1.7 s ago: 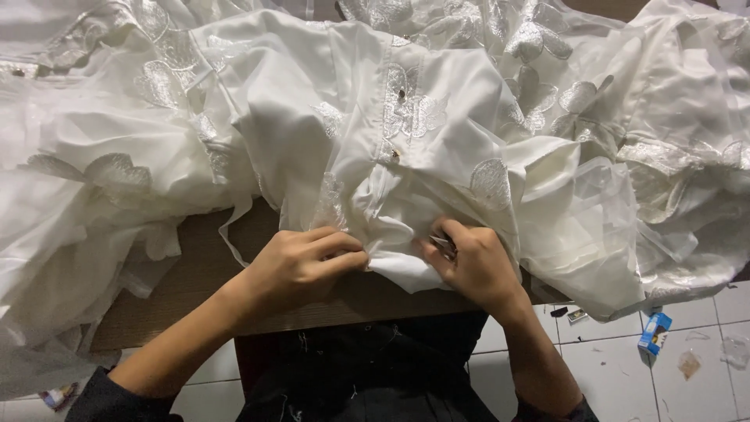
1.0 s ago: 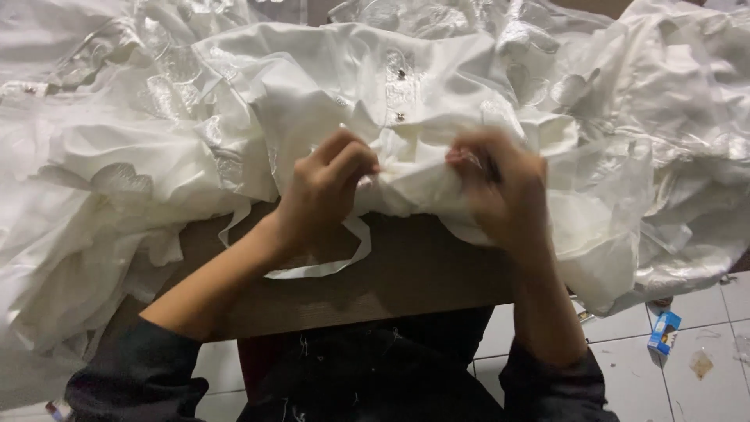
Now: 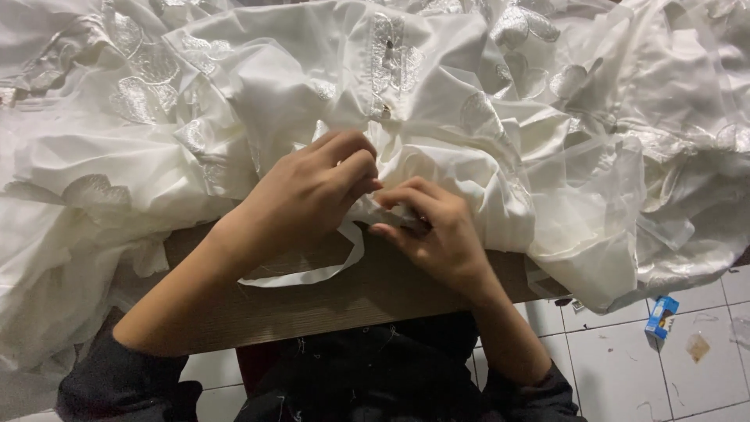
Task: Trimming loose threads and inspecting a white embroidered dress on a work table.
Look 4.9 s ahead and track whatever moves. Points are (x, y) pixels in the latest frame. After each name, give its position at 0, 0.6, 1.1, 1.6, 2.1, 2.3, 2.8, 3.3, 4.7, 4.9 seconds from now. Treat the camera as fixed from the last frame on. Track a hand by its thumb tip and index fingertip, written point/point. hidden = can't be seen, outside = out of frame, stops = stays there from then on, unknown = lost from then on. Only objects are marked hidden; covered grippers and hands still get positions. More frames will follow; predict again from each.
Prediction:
white embroidered dress: (377, 115) (380, 114) (378, 115) (375, 117) (376, 117) (375, 118) (375, 118) (374, 122) (362, 139) (359, 139)
red-handled thread snips: (420, 220) (424, 215) (405, 211) (394, 210) (394, 211) (395, 210) (379, 209) (408, 223) (391, 249) (380, 243)
left hand: (379, 180)/(362, 183) (375, 197)/(363, 193) (369, 174)/(367, 179) (375, 177)/(369, 180) (376, 180)/(370, 183) (376, 177)/(368, 182) (376, 178)/(370, 183) (379, 171)/(377, 173) (342, 227)/(358, 223) (340, 233)/(358, 227)
right hand: (371, 226)/(375, 203) (381, 209)/(378, 210) (385, 223)/(409, 203) (382, 218)/(399, 208) (382, 220)/(397, 209) (384, 219)/(399, 210) (374, 216)/(386, 205) (378, 231)/(401, 205) (372, 258)/(375, 240) (373, 257)/(374, 242)

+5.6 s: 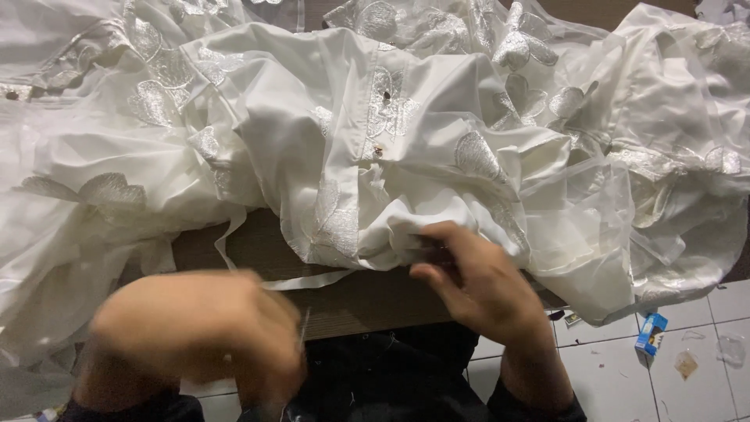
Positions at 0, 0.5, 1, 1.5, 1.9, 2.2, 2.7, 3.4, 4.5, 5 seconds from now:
white embroidered dress: (377, 147) (406, 120) (364, 94) (364, 105) (403, 100) (405, 140) (382, 147) (376, 142) hidden (369, 150)
red-handled thread snips: (431, 249) (555, 169) outside (462, 163) (571, 132) (668, 105) (522, 224) (416, 216) (502, 238) (626, 299)
left hand: (287, 373)/(301, 377) (360, 207)/(356, 170) outside (330, 93)/(307, 85) outside (167, 92)/(121, 36) (214, 243)/(210, 233) (340, 239)/(333, 225) unknown
right hand: (410, 276)/(423, 236) (562, 164)/(542, 147) outside (451, 155)/(437, 157) (701, 72)/(716, 83) (633, 105)/(661, 84) (465, 208)/(476, 180) (366, 213)/(363, 210) (473, 266)/(486, 204) (598, 280)/(618, 269)

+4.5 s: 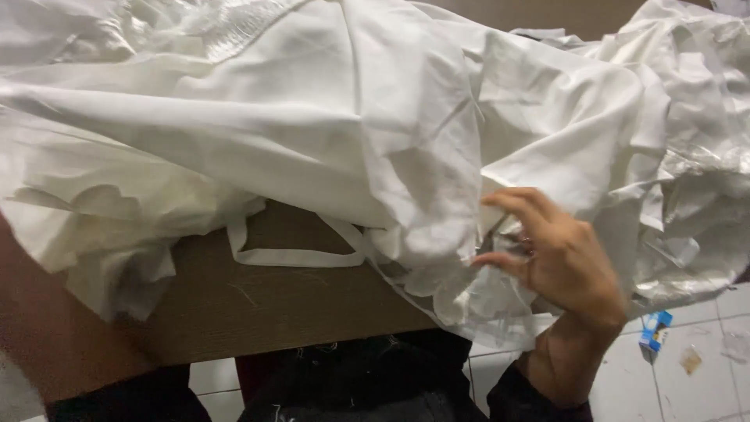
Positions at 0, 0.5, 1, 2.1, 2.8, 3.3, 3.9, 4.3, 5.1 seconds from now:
white embroidered dress: hidden (371, 147) (430, 155) (379, 128) (316, 124) (337, 121) (345, 120) (356, 114) (353, 120)
red-handled thread snips: (506, 238) (635, 298) hidden (509, 264) (500, 211) (482, 206) (485, 179) (474, 213) (457, 223)
right hand: (477, 266)/(490, 203) (606, 278)/(627, 267) (516, 324)/(514, 314) (493, 226)/(487, 226) (456, 208)/(476, 210) (428, 215)/(432, 207) (440, 213)/(477, 153) (462, 227)/(476, 202) (455, 233)/(467, 214)

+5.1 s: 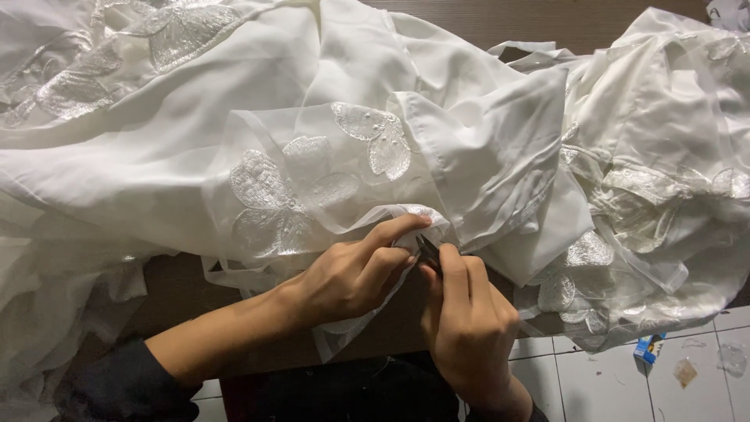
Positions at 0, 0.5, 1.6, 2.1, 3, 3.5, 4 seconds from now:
white embroidered dress: (322, 147) (318, 143) (321, 150) (319, 155) (329, 140) (339, 142) (341, 137)
red-handled thread snips: (431, 256) (432, 254) (462, 256) (460, 265) (477, 267) (471, 273) (483, 268)
left hand: (405, 265)/(402, 256) (406, 265)/(402, 256) (406, 239)/(431, 228) (390, 215)/(383, 209) (410, 264)/(405, 262) (425, 310)/(427, 309) (400, 384)/(426, 386)
right hand: (428, 268)/(442, 246) (434, 268)/(448, 248) (425, 247)/(426, 254) (422, 263)/(424, 260) (441, 271)/(456, 245) (469, 291)/(485, 270) (481, 281)/(494, 272)

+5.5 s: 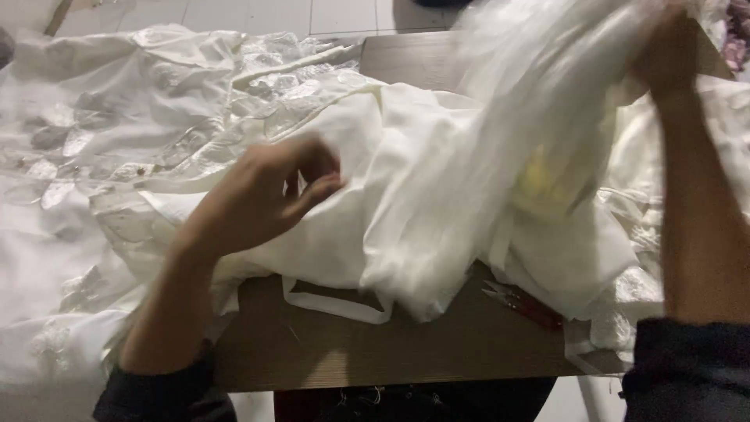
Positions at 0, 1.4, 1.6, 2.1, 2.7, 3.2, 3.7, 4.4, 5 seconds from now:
white embroidered dress: (428, 182) (421, 155) (399, 136) (365, 128) (461, 120) (457, 119) (449, 120) (446, 126) (443, 124)
left hand: (341, 199)/(333, 190) (352, 158)/(335, 100) (266, 52)/(269, 34) outside/(140, 5) (379, 90)/(365, 64) (370, 159)/(349, 175) (340, 141)/(307, 96) (341, 151)/(317, 113) (339, 150)/(340, 138)
right hand: (556, 84)/(550, 79) (491, 147)/(520, 103) (497, 168)/(505, 151) (502, 166)/(501, 167) (589, 50)/outside (544, 147)/(573, 141) (506, 161)/(509, 167) (403, 174)/(404, 172) (496, 201)/(516, 197)

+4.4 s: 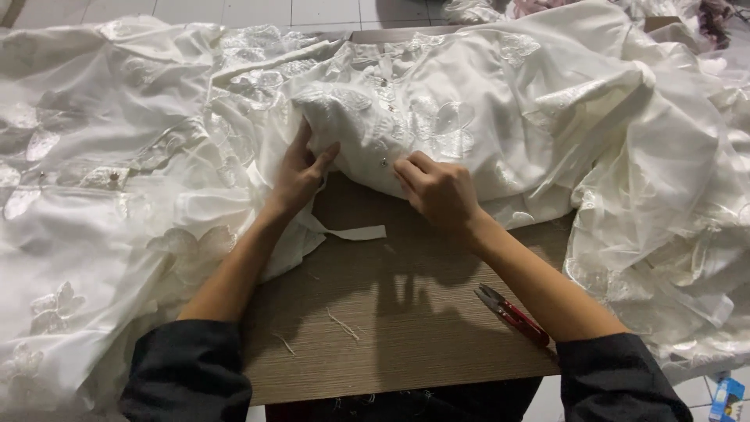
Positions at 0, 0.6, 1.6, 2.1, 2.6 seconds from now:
white embroidered dress: (439, 123) (436, 121) (468, 82) (442, 148) (500, 136)
left hand: (333, 150)/(307, 110) (330, 149)/(331, 136) outside (307, 136)/(306, 134) (377, 120)/(366, 131)
right hand: (397, 173)/(399, 171) (489, 199)/(509, 194) unknown

